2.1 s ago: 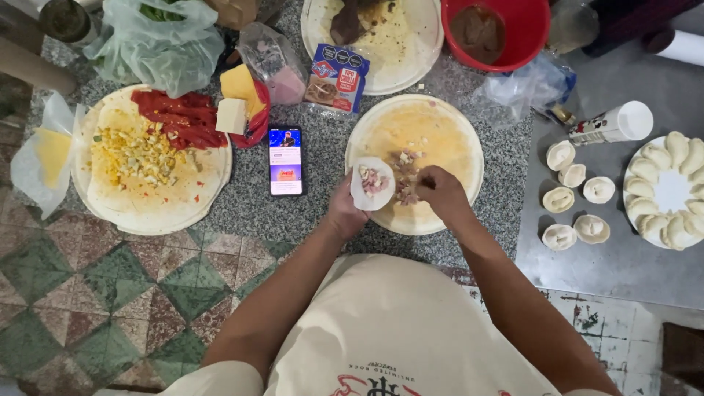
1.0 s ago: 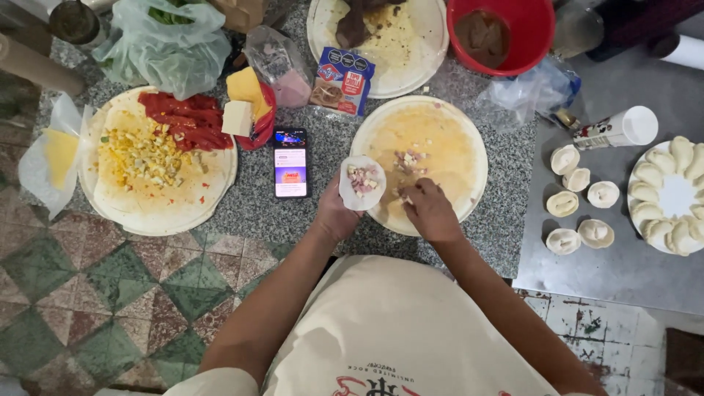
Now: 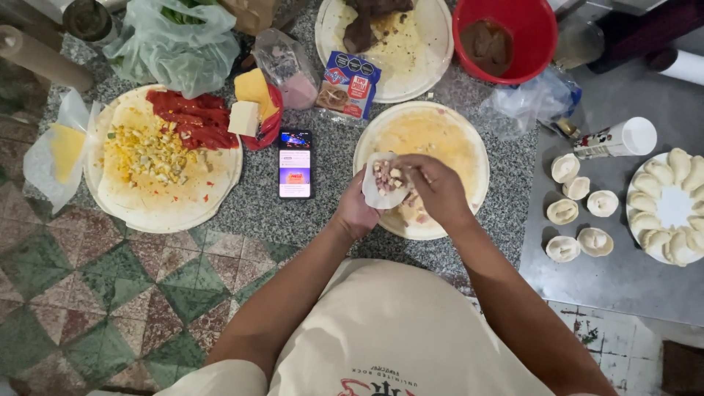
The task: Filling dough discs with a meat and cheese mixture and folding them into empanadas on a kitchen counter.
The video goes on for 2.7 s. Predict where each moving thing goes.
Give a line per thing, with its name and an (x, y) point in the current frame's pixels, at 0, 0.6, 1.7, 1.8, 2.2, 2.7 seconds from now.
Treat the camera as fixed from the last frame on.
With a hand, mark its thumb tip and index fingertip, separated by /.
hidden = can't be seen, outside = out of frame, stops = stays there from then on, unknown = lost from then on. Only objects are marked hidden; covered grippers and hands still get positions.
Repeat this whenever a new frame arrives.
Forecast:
dough disc with ham and cheese filling (empanada): (385, 180) (388, 176) (413, 184) (413, 183) (413, 183) (421, 181)
left hand: (372, 163)/(394, 163) (372, 159)/(398, 156) (402, 171)/(399, 158) (401, 197)/(402, 161) (408, 196)/(407, 155) (415, 173)/(424, 161)
right hand: (408, 171)/(399, 161) (414, 176)/(410, 163) (437, 182)/(433, 186) (437, 183)/(433, 186) (424, 188)/(425, 185) (420, 184)/(435, 179)

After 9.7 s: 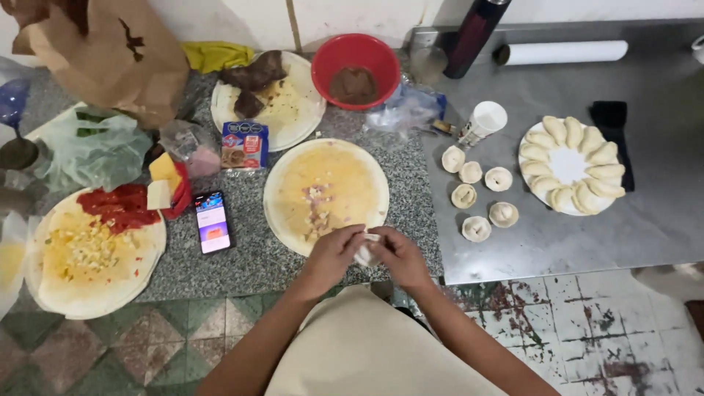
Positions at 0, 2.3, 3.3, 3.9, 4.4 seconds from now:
dough disc with ham and cheese filling (empanada): (365, 247) hidden hidden hidden (499, 211)
left hand: (364, 235)/(366, 224) (326, 198)/(326, 184) (328, 200)/(334, 195) (296, 202)/(299, 184) (244, 162)/(243, 148)

